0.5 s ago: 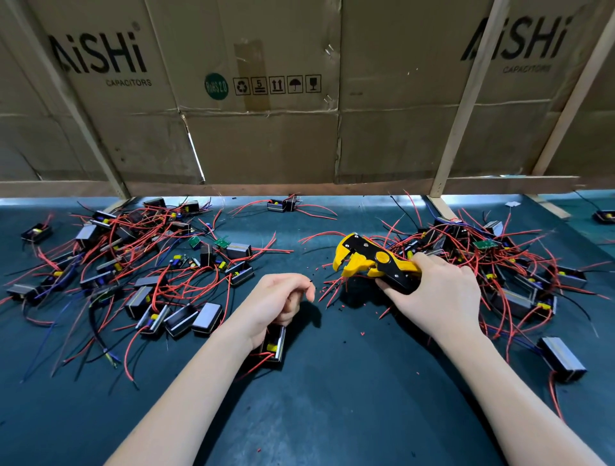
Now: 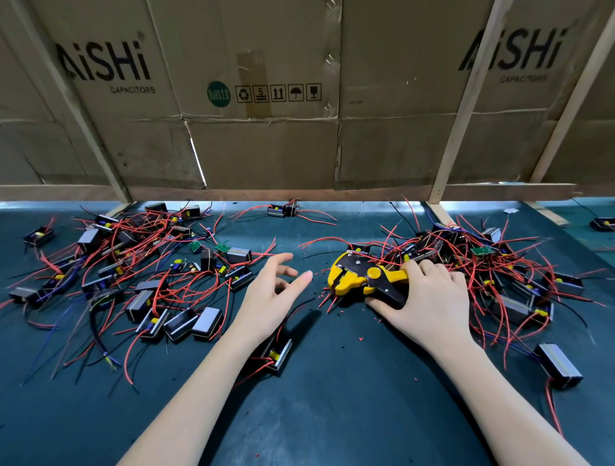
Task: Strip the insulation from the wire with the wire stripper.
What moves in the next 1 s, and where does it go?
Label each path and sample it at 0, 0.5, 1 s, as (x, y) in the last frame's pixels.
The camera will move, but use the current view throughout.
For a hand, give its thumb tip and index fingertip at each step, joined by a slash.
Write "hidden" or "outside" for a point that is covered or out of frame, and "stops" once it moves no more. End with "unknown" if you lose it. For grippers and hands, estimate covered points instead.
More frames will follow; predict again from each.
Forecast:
yellow and black wire stripper: (366, 279) (359, 281) (357, 299)
small black and silver module with red and black wires: (276, 354) (277, 354) (276, 325)
left hand: (307, 274)/(298, 259) (321, 314)/(313, 294) (267, 264)/(270, 266)
right hand: (372, 300)/(410, 281) (363, 301)/(398, 285) (355, 315)/(390, 301)

